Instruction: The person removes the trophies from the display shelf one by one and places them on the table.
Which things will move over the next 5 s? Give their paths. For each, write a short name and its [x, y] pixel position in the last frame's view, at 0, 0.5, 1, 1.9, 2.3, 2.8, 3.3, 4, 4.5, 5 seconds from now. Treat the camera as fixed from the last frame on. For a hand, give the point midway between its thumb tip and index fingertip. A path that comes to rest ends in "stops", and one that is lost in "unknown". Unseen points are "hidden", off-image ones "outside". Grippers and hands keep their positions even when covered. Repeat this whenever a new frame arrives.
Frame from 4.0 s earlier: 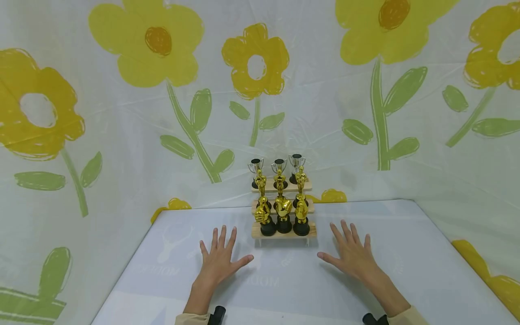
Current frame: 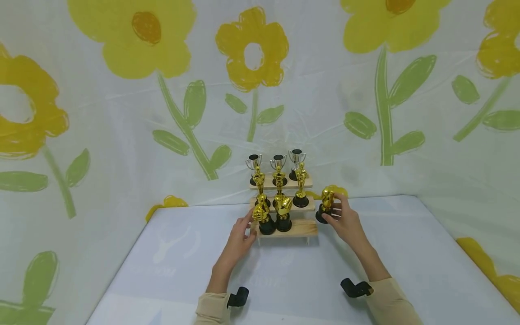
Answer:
right hand: [327, 205] [325, 204] [323, 205] [322, 206] [322, 206] [323, 206] [326, 206] [299, 204] [287, 208] [281, 209]

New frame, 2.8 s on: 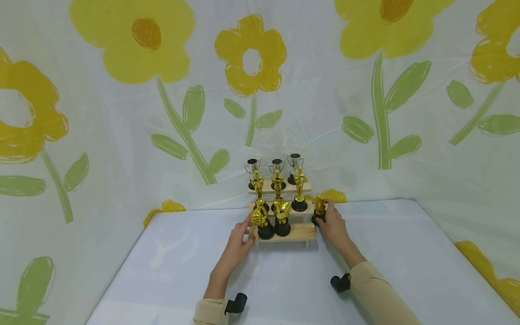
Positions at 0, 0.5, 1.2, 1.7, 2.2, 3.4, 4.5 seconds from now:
right hand: [322, 210] [325, 210] [298, 208] [286, 212] [279, 213] [281, 214] [286, 215]

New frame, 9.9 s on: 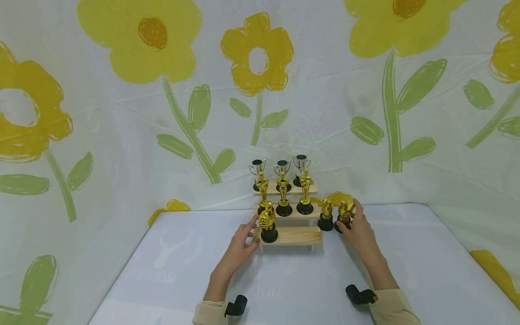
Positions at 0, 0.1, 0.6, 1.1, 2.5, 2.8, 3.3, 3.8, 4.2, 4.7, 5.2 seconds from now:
right hand: [347, 212] [347, 210] [349, 207] [340, 203] [296, 209] [287, 211] [273, 215] [264, 217] stops

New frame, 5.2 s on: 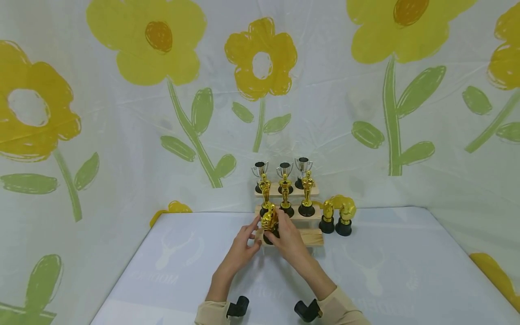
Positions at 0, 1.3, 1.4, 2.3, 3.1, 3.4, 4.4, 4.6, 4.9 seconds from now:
gold thumbs-up trophy with black base: [270, 224] [292, 224] [295, 224] [319, 223] [347, 220] [356, 220] [365, 218] stops
right hand: [268, 222] [290, 223] [293, 223] [318, 221] [347, 218] [357, 217] [366, 217] stops

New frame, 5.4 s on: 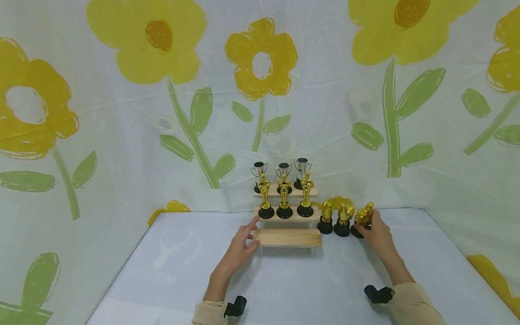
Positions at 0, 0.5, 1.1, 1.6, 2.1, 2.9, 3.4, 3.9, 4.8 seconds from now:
right hand: [363, 222] [363, 222] [362, 223] [362, 220] [365, 216] [369, 210] [369, 207] [361, 202] [334, 197]

